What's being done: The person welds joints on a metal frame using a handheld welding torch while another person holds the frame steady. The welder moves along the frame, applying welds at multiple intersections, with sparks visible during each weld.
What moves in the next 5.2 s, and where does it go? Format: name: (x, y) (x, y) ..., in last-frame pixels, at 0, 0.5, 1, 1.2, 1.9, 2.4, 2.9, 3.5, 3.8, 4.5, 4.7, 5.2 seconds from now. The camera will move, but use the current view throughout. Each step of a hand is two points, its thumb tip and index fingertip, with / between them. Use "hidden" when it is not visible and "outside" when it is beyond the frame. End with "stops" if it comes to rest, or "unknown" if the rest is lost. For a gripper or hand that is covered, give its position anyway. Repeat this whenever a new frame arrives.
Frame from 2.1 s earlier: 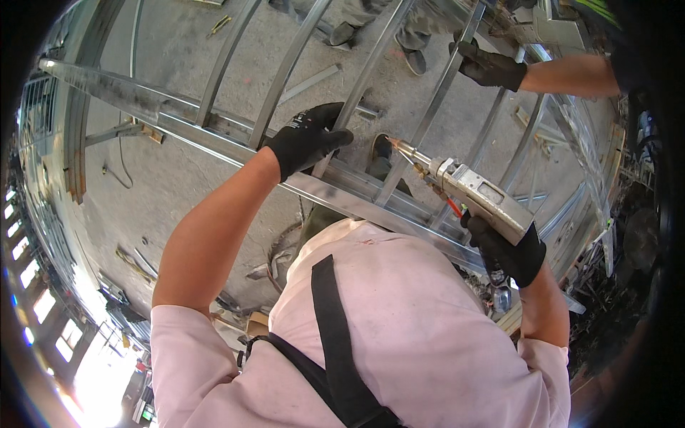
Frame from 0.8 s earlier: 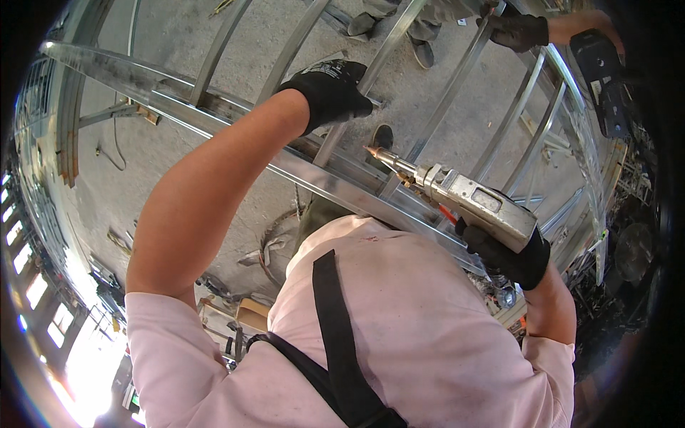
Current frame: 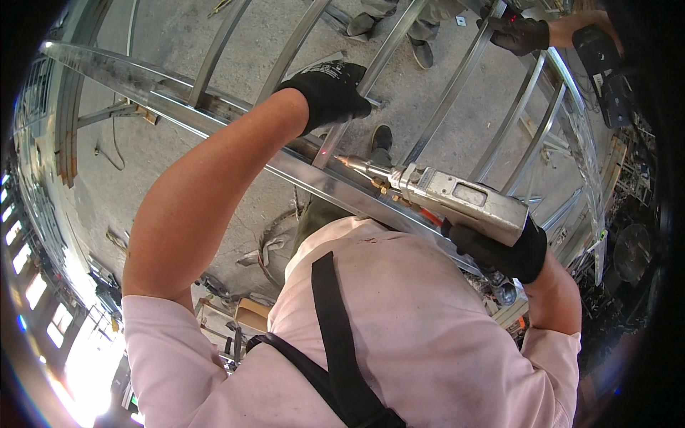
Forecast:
handheld silver welding torch: (455, 199) (440, 197) (429, 187) (427, 186) (424, 183) (423, 183) (424, 183) (426, 185) (425, 184) (436, 186) (460, 187) (492, 223)
left hand: (364, 109)/(355, 83) (364, 109)/(354, 84) (366, 111)/(353, 83) (364, 110)/(354, 83) (362, 109)/(355, 84) (358, 111)/(351, 82) (357, 108)/(348, 80) (357, 111)/(348, 78) (353, 109)/(348, 77) (356, 108)/(349, 79) (354, 107)/(347, 75) (381, 179)/(379, 142)
right hand: (454, 239)/(449, 207) (439, 236)/(431, 202) (430, 223)/(419, 186) (429, 223)/(417, 186) (426, 218)/(413, 186) (425, 219)/(412, 188) (425, 218)/(412, 187) (429, 221)/(415, 187) (429, 219)/(416, 185) (437, 219)/(426, 192) (460, 219)/(451, 194) (478, 249)/(479, 229)

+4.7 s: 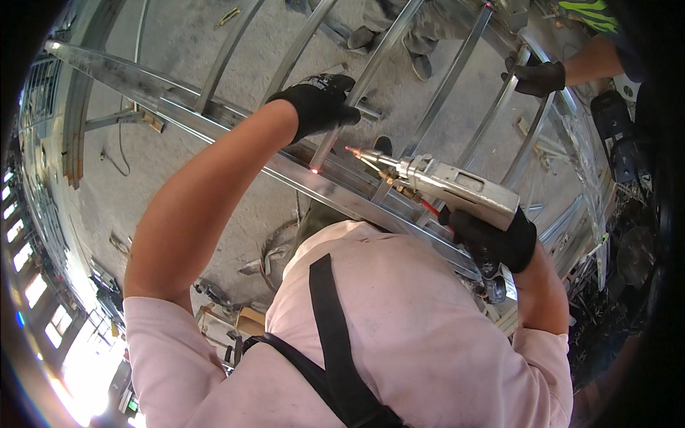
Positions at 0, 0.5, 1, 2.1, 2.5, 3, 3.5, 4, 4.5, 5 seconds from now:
handheld silver welding torch: (455, 189) (488, 224) (488, 245) (501, 245) (514, 238) stops
left hand: (356, 117)/(348, 86) (381, 185)/(379, 150) (391, 168)/(379, 146) (349, 127)/(352, 123) (336, 132)/(341, 121) (340, 144)/(352, 131) (385, 176)/(373, 147) (381, 170)/(370, 148) (384, 163)/(374, 137) (339, 159)/(347, 137)
right hand: (455, 220)/(447, 197) (475, 250)/(476, 231) (470, 261)/(477, 242) (487, 260)/(501, 236) (502, 247)/(511, 237) (505, 240)/(503, 239) stops

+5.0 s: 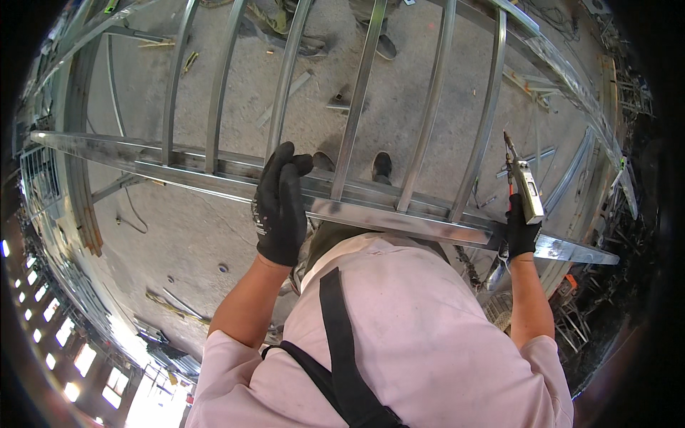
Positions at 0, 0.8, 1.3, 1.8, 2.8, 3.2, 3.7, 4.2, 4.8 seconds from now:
handheld silver welding torch: (524, 189) (519, 189) (512, 183) (549, 176) (442, 173) (443, 163) (492, 123) (489, 125) (476, 146)
left hand: (288, 169)/(292, 145) (351, 156)/(332, 138) (346, 150)/(326, 137) (333, 155)/(310, 136) (187, 143)/(167, 138) (190, 143)/(171, 137) (362, 156)/(334, 143) (353, 155)/(336, 150) (268, 180)/(242, 167)
right hand: (515, 196)/(516, 194) (510, 196)/(512, 192) (503, 193)/(508, 184) (536, 186)/(535, 181) (452, 200)/(437, 179) (454, 192)/(437, 170) (503, 152)/(493, 142) (500, 155)/(489, 142) (484, 173)/(468, 157)

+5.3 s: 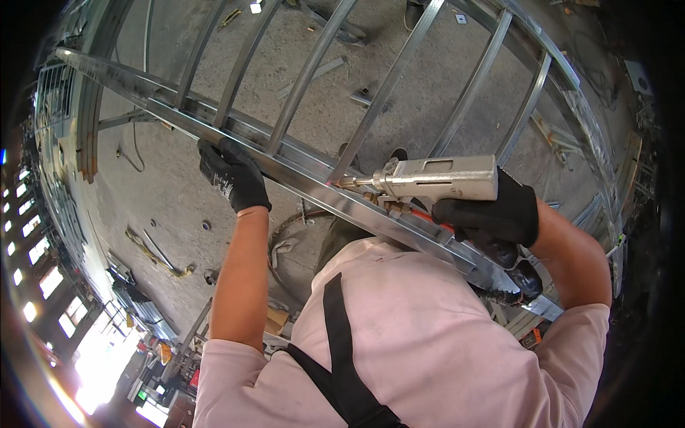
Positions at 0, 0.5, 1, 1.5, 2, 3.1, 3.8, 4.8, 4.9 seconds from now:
handheld silver welding torch: (437, 182) (435, 182) (435, 184) (438, 185) (441, 187) (551, 185) (516, 228) (486, 229) (486, 229)
left hand: (227, 140)/(202, 139) (224, 139)/(203, 139) (228, 139)/(206, 135) (229, 141)/(205, 136) (226, 141)/(203, 138) (411, 187)/(403, 171) (439, 146)/(416, 124) (443, 148)/(417, 120) (444, 149)/(417, 120)
right hand: (439, 211)/(424, 186) (432, 211)/(418, 185) (434, 213)/(419, 185) (438, 216)/(420, 188) (440, 219)/(423, 190) (545, 205)/(537, 196) (518, 250)/(510, 232) (490, 255)/(475, 229) (489, 255)/(474, 229)

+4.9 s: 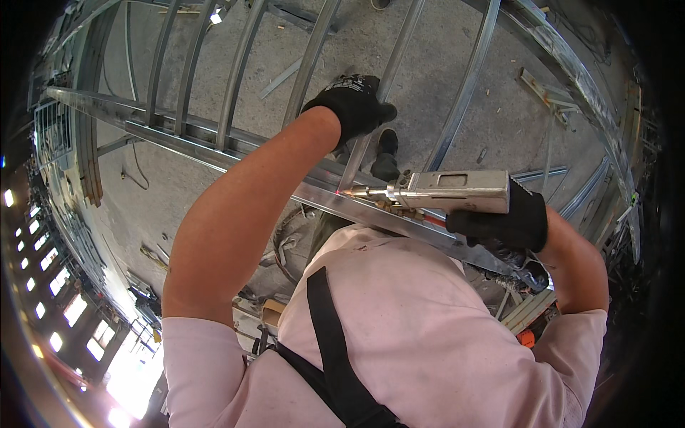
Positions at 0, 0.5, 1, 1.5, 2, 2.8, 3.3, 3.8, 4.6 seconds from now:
handheld silver welding torch: (447, 194) (444, 194) (444, 194) (446, 195) (448, 196) (457, 201) (520, 216) (490, 284) (504, 290)
ladder-like metal frame with six bars: (275, 57) (275, 57) (275, 57) (275, 57) (275, 57) (275, 57) (286, 31) (297, 32) outside
left hand: (397, 115)/(369, 92) (396, 114)/(369, 91) (390, 114)/(371, 102) (388, 114)/(369, 102) (387, 114)/(368, 103) (384, 111)/(361, 92) (301, 187)/(276, 141) (278, 152)/(269, 136) (175, 93)/(169, 72)
right hand: (452, 224)/(437, 196) (447, 223)/(432, 195) (445, 223)/(430, 197) (447, 225)/(433, 195) (447, 227)/(434, 197) (459, 229)/(446, 202) (501, 230)/(515, 206) (468, 291)/(486, 276) (481, 294)/(493, 282)

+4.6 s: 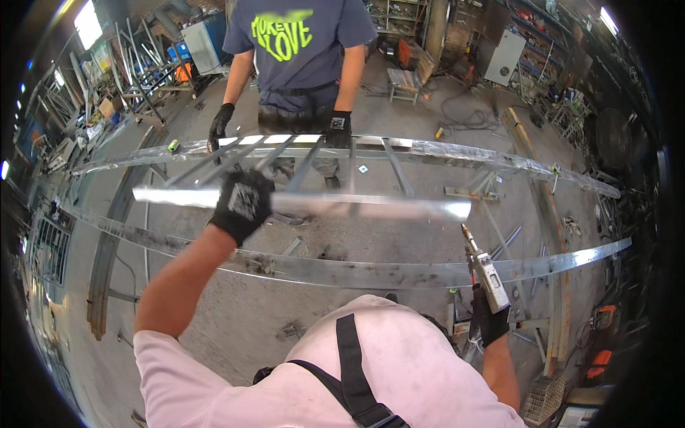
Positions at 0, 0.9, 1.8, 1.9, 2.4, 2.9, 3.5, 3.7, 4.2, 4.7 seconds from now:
handheld silver welding torch: (488, 280) (487, 282) (476, 273) (480, 277) (487, 283) (490, 290) (498, 280) (502, 249) (454, 231) (443, 237)
ladder-like metal frame with six bars: (280, 167) (260, 97) (271, 136) (271, 146) (284, 169) (304, 193) (302, 199) (357, 200) stops
left hand: (266, 200)/(265, 190) (203, 4)/outside (268, 225)/(255, 208) (274, 227)/(257, 210) (285, 207)/(282, 212) (290, 219)/(278, 221) (283, 228)/(268, 223) (290, 241)/(274, 225) (277, 247)/(259, 242) (275, 247)/(260, 242)
right hand: (475, 295)/(479, 286) (477, 293)/(478, 290) (467, 289)/(470, 284) (472, 291)/(473, 287) (477, 299)/(477, 297) (477, 306)/(479, 302) (485, 295)/(488, 286) (494, 265)/(494, 254) (462, 240)/(450, 239) (452, 244)/(440, 245)

